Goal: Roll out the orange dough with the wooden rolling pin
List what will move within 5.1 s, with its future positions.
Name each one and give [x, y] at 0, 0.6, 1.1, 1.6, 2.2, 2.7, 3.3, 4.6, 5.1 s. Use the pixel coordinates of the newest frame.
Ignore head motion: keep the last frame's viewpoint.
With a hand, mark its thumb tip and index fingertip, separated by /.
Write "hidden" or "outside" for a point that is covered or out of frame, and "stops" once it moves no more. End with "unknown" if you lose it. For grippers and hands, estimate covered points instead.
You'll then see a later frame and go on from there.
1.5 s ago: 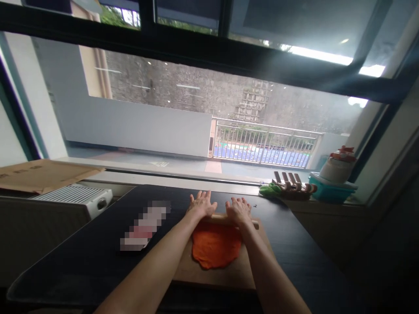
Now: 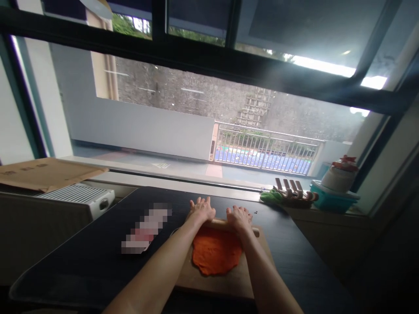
wooden rolling pin: [221, 226] [217, 246] [222, 244] [219, 259] [221, 249] [220, 251] [220, 248] [220, 234] [220, 250]
left hand: [213, 208]/[209, 198] [206, 233]/[207, 228] [217, 214]/[214, 206] [214, 224]/[210, 212] [214, 215]/[209, 203] [214, 217]/[209, 203] [214, 217]/[208, 202] [217, 209]/[210, 200] [216, 219]/[208, 209]
right hand: [230, 209]/[232, 212] [227, 245]/[232, 234] [230, 220]/[232, 220] [231, 233]/[232, 228] [231, 223]/[232, 220] [231, 225]/[232, 221] [231, 224]/[232, 220] [230, 217]/[231, 214] [230, 229]/[233, 224]

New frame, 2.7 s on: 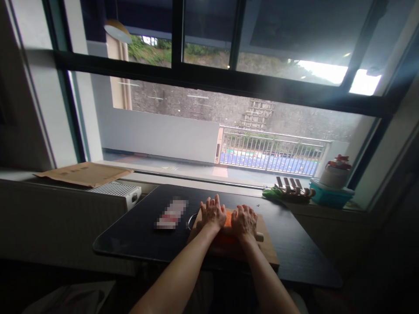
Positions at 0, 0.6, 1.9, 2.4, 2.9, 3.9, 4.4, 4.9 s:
wooden rolling pin: [228, 231] [228, 230] [228, 221] [228, 231] [228, 234] [228, 233] [230, 225] [229, 229]
left hand: [222, 206]/[218, 195] [222, 205]/[218, 195] [225, 201]/[219, 194] [225, 207]/[217, 201] [227, 209]/[221, 201] [228, 214]/[230, 204] [229, 209]/[225, 201] [227, 212]/[225, 204]

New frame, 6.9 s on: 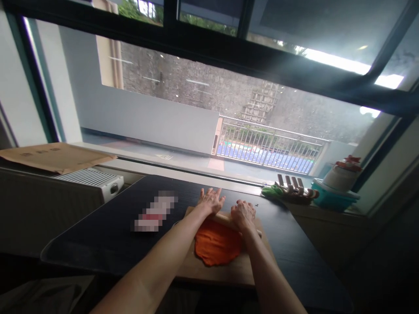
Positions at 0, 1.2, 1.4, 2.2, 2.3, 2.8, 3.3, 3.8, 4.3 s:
wooden rolling pin: [226, 222] [225, 221] [223, 224] [223, 224] [223, 223] [220, 231] [219, 231] [223, 220] [221, 228]
left hand: [225, 198]/[221, 190] [225, 199]/[218, 191] [224, 205]/[217, 196] [223, 204]/[217, 195] [224, 203]/[217, 193] [218, 216]/[214, 203] [216, 216]/[213, 204] [222, 199]/[215, 190] [219, 209]/[212, 198]
right hand: [237, 207]/[236, 208] [236, 209]/[237, 209] [234, 214]/[235, 215] [234, 213]/[235, 212] [234, 211]/[236, 210] [229, 225]/[231, 222] [228, 226]/[229, 224] [232, 205]/[234, 208] [230, 218]/[231, 217]

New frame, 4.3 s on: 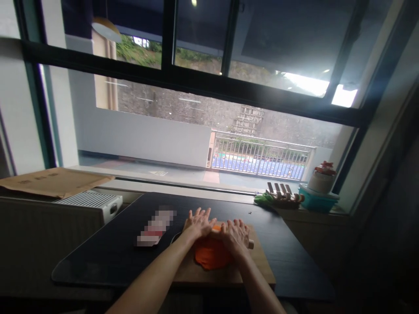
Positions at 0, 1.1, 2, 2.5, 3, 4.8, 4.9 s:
wooden rolling pin: [218, 235] [217, 229] [220, 227] [218, 232] [215, 237] [219, 241] [218, 243]
left hand: [216, 218]/[209, 208] [216, 213]/[210, 205] [218, 205]/[211, 198] [215, 216]/[210, 209] [211, 224]/[207, 215] [217, 216]/[211, 210] [216, 218]/[211, 211]
right hand: [225, 225]/[227, 225] [227, 217]/[228, 221] [229, 213]/[230, 216] [227, 224]/[227, 228] [224, 235]/[226, 229] [229, 227]/[229, 230] [229, 228]/[230, 227]

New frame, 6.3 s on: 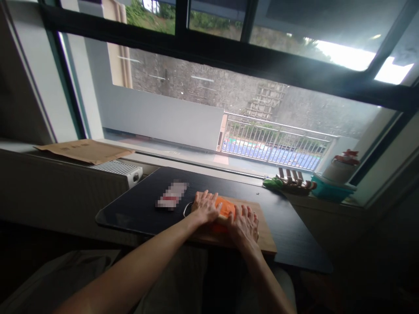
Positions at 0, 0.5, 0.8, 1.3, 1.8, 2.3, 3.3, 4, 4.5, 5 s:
wooden rolling pin: [223, 221] [224, 214] [223, 216] [218, 223] [221, 219] [218, 227] [215, 230] [226, 219] [229, 222] [231, 224]
left hand: [222, 203]/[217, 194] [222, 190]/[216, 185] [222, 194]/[216, 187] [215, 207]/[211, 197] [220, 195]/[213, 191] [216, 204]/[211, 194] [209, 214]/[209, 202] [230, 191]/[230, 187] [233, 205]/[233, 196] [231, 204]/[232, 197]
right hand: [233, 213]/[236, 207] [235, 204]/[238, 201] [232, 208]/[236, 205] [226, 217]/[228, 212] [229, 207]/[230, 203] [222, 216]/[224, 211] [223, 230]/[223, 220] [239, 235]/[232, 222] [239, 230]/[235, 227] [246, 226]/[241, 229]

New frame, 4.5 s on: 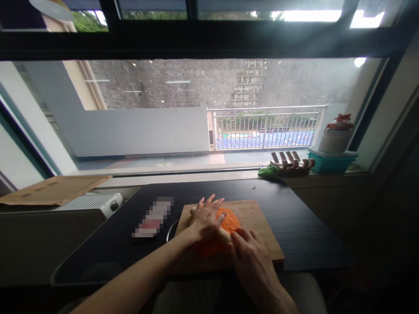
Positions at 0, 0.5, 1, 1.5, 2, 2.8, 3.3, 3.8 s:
wooden rolling pin: [223, 235] [226, 237] [235, 222] [226, 235] [235, 222] [237, 218] [232, 226] [232, 225]
left hand: [225, 213]/[225, 201] [222, 212]/[224, 202] [239, 192]/[235, 185] [225, 216]/[227, 203] [233, 193]/[232, 187] [238, 191]/[234, 184] [228, 203]/[228, 195] [230, 202]/[229, 197]
right hand: [235, 244]/[230, 240] [242, 238]/[237, 241] [253, 236]/[248, 234] [243, 250]/[234, 234] [254, 236]/[246, 223] [257, 232]/[252, 223] [252, 238]/[245, 233] [248, 232]/[246, 236]

